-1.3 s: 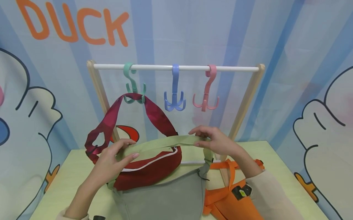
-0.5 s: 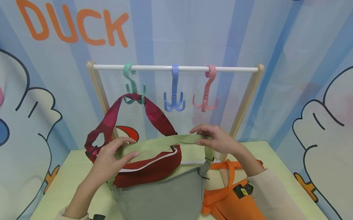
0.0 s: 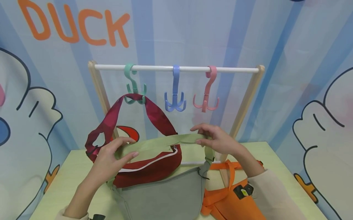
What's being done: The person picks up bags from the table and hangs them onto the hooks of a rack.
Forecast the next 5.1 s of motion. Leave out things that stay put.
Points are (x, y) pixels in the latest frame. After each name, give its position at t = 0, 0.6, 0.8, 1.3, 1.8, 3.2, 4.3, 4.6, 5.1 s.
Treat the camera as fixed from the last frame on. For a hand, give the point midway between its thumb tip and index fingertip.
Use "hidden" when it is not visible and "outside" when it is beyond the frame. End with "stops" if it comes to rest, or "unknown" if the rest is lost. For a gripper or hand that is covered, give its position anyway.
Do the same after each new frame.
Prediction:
grey-green sling bag: (163, 194) (162, 194) (162, 194) (162, 193) (161, 190) (161, 178) (162, 177) (162, 174) (162, 178)
left hand: (139, 145) (138, 145) (138, 145) (138, 143) (137, 141) (142, 132) (143, 124) stops
right hand: (192, 135) (192, 138) (192, 138) (193, 137) (195, 134) (198, 127) (196, 119) (197, 119) (197, 122)

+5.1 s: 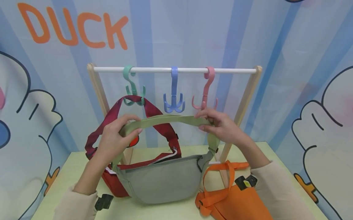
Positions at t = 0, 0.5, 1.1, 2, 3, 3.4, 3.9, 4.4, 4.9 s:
grey-green sling bag: (162, 179) (161, 176) (161, 176) (162, 174) (162, 172) (163, 171) (163, 169) stops
left hand: (143, 125) (144, 127) (145, 128) (145, 122) (146, 117) (146, 116) (147, 114) stops
right hand: (196, 122) (195, 123) (194, 123) (193, 119) (193, 111) (192, 110) (192, 105) (192, 103) (192, 102)

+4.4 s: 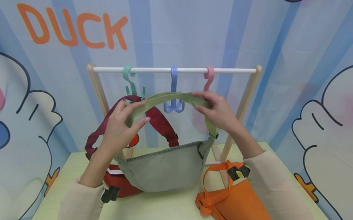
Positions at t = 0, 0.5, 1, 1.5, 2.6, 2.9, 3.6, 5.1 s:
left hand: (149, 113) (149, 113) (149, 112) (150, 112) (150, 108) (151, 107) (152, 106) (154, 111)
right hand: (192, 103) (192, 102) (192, 102) (192, 102) (190, 104) (190, 105) (189, 106) (190, 110)

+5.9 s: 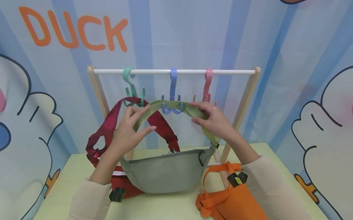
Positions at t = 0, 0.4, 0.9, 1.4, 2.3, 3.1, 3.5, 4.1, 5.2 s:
left hand: (154, 117) (155, 119) (156, 122) (155, 123) (156, 126) (151, 126) (149, 127) (148, 125) (156, 130)
right hand: (189, 112) (189, 114) (189, 115) (189, 116) (190, 119) (195, 118) (196, 118) (199, 118) (204, 121)

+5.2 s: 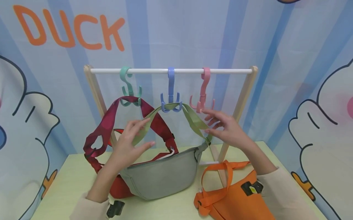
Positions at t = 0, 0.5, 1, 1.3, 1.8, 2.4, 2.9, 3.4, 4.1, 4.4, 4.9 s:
left hand: (154, 130) (161, 135) (167, 142) (169, 145) (173, 151) (180, 159) (187, 169) (195, 179) (199, 189) (201, 190) (202, 191)
right hand: (201, 121) (205, 125) (206, 130) (207, 132) (210, 138) (214, 148) (216, 158) (216, 162) (220, 167) stops

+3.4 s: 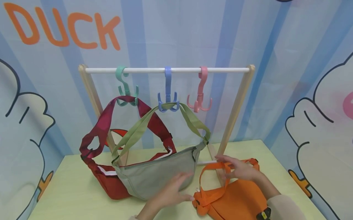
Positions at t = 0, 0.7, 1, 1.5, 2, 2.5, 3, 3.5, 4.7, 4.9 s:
left hand: (193, 179) (197, 188) (199, 189) (200, 190) (200, 193) (200, 194) stops
right hand: (214, 162) (218, 166) (220, 166) (218, 167) (216, 167) (213, 167) (212, 168) (211, 168) (223, 171) (225, 174)

